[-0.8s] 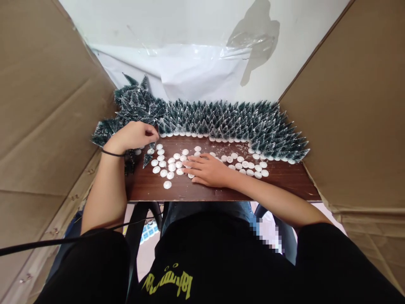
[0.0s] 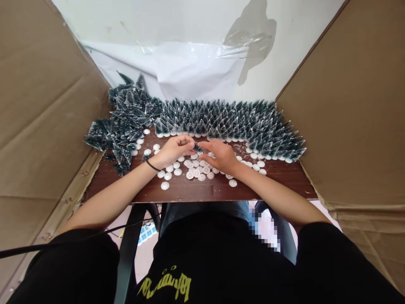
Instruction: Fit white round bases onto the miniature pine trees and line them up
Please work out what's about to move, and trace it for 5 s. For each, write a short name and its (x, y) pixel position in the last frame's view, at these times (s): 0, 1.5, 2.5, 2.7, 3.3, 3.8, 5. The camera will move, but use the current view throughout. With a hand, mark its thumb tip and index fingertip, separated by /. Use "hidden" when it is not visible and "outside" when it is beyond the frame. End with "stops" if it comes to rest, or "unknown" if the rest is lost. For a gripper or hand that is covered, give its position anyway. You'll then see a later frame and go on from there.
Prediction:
miniature snowy pine tree: (198, 149) (203, 148) (201, 147) (200, 146) (202, 137) (204, 134) (204, 132)
left hand: (197, 144)/(192, 144) (197, 160)/(202, 156) (197, 160)/(202, 156) (198, 159)/(201, 153) (202, 154)/(200, 145) (200, 150)/(200, 140) (194, 144)/(198, 141)
right hand: (199, 156)/(197, 147) (206, 144)/(203, 143) (204, 143)/(201, 142) (204, 142)/(202, 135) (201, 148)/(201, 148) (202, 146)/(203, 144) (203, 147)/(203, 142)

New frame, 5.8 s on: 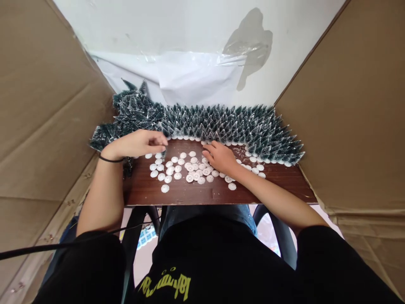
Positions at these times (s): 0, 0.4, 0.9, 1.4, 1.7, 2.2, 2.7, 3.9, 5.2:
miniature snowy pine tree: (163, 153) (203, 148) (212, 145) (210, 143) (206, 145) (205, 144) (203, 145) (202, 144) (204, 138)
left hand: (167, 150)/(167, 148) (201, 150)/(198, 147) (206, 165)/(209, 163) (200, 149)/(199, 154) (198, 146)/(196, 152) (198, 146)/(196, 153) (197, 146)/(194, 154) (192, 147)/(192, 151) (199, 155)/(201, 149)
right hand: (204, 150)/(202, 147) (201, 153)/(202, 146) (216, 141)/(217, 144) (215, 141)/(213, 141) (212, 143)/(208, 143) (210, 144)/(206, 144) (208, 146)/(205, 145) (205, 148)/(201, 139) (204, 152)/(201, 151)

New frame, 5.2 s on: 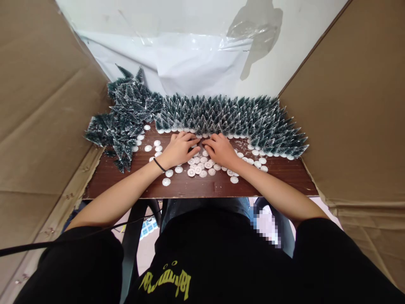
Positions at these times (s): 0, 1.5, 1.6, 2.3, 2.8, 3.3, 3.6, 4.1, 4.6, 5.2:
miniature snowy pine tree: hidden hidden (138, 101) (197, 140) (203, 132) (198, 141) (199, 139) (199, 139) (196, 142) (194, 137)
left hand: (199, 148)/(201, 142) (141, 109)/(141, 103) (143, 107)/(142, 100) (198, 144)/(197, 133) (189, 140)/(192, 140) (193, 146)/(194, 143) (193, 146)/(195, 143) (193, 146)/(194, 143) (193, 146)/(191, 143) (190, 143)/(189, 142)
right hand: (205, 145)/(202, 144) (206, 143)/(203, 147) (206, 143)/(202, 143) (202, 141)/(199, 139) (206, 127)/(202, 130) (205, 135)/(200, 138) (206, 135)/(201, 138) (205, 135)/(200, 138) (198, 135)/(193, 139) (209, 137)/(198, 138)

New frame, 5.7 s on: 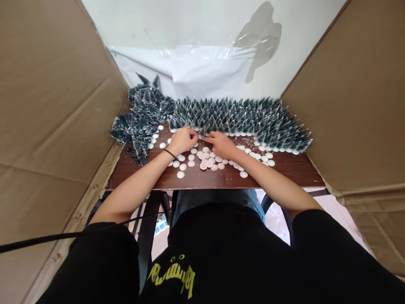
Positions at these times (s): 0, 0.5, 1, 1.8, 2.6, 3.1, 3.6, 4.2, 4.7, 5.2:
miniature snowy pine tree: hidden hidden hidden hidden (117, 91) (201, 134) (204, 136) (211, 135) stops
miniature snowy pine tree: hidden hidden hidden hidden hidden hidden hidden (203, 139) (201, 149) (200, 150)
left hand: (196, 135)/(197, 139) (196, 136)/(200, 137) (197, 136)/(201, 137) (137, 109)/(132, 104) (130, 89)/(122, 82) (201, 130)/(200, 128) (204, 137)/(206, 132) (205, 139)/(203, 136) (200, 145)/(195, 148) (196, 143)/(194, 142)
right hand: (214, 143)/(201, 139) (216, 141)/(206, 138) (216, 140)/(206, 137) (213, 139)/(206, 138) (211, 140)/(205, 139) (204, 139)/(201, 129) (203, 140)/(202, 128) (214, 127)/(209, 130) (213, 127)/(209, 132) (213, 126)/(209, 129)

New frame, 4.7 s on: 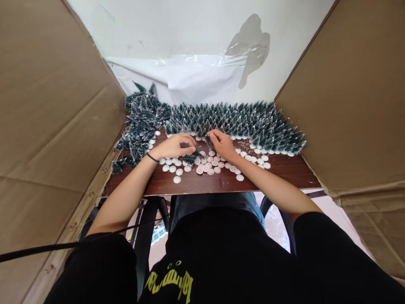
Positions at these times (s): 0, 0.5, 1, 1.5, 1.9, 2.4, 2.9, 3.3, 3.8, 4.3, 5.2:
miniature snowy pine tree: (209, 141) (209, 139) (204, 140) (201, 142) (199, 143) (199, 143) (197, 144) (195, 143) (192, 141) (192, 133) (192, 131)
white round base: hidden hidden (195, 146) (197, 147) (197, 147) (197, 147) (197, 148) (196, 147) (194, 143) (192, 139) (192, 138)
left hand: (197, 150)/(192, 153) (192, 148)/(191, 147) (194, 146)/(195, 144) (196, 146)/(197, 146) (195, 146)/(197, 146) (194, 146)/(197, 146) (193, 146)/(194, 146) (192, 147)/(193, 144) (197, 145)/(193, 144) (190, 139)/(189, 134) (187, 133)/(187, 138)
right hand: (209, 132)/(205, 137) (209, 131)/(205, 134) (205, 140)/(203, 137) (207, 138)/(201, 139) (204, 139)/(198, 140) (204, 139)/(197, 140) (201, 144)/(189, 140) (203, 146)/(188, 139) (205, 145)/(188, 133) (205, 141)/(194, 130) (197, 153)/(194, 148)

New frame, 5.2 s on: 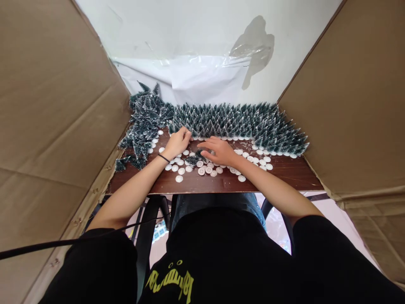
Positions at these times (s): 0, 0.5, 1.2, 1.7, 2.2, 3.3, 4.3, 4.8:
miniature snowy pine tree: (199, 154) (200, 150) (204, 145) (203, 142) (202, 143) stops
left hand: (190, 132)/(190, 137) (199, 140)/(197, 147) (203, 149)/(199, 153) (185, 152)/(188, 151) (180, 159)/(178, 155) (193, 150)/(192, 149) (196, 149)/(199, 148) (196, 150)/(199, 149)
right hand: (200, 153)/(196, 148) (203, 151)/(198, 147) (207, 142)/(202, 141) (206, 142)/(200, 139) (205, 143)/(199, 139) (204, 146)/(199, 146) (206, 141)/(200, 140) (204, 143)/(199, 142)

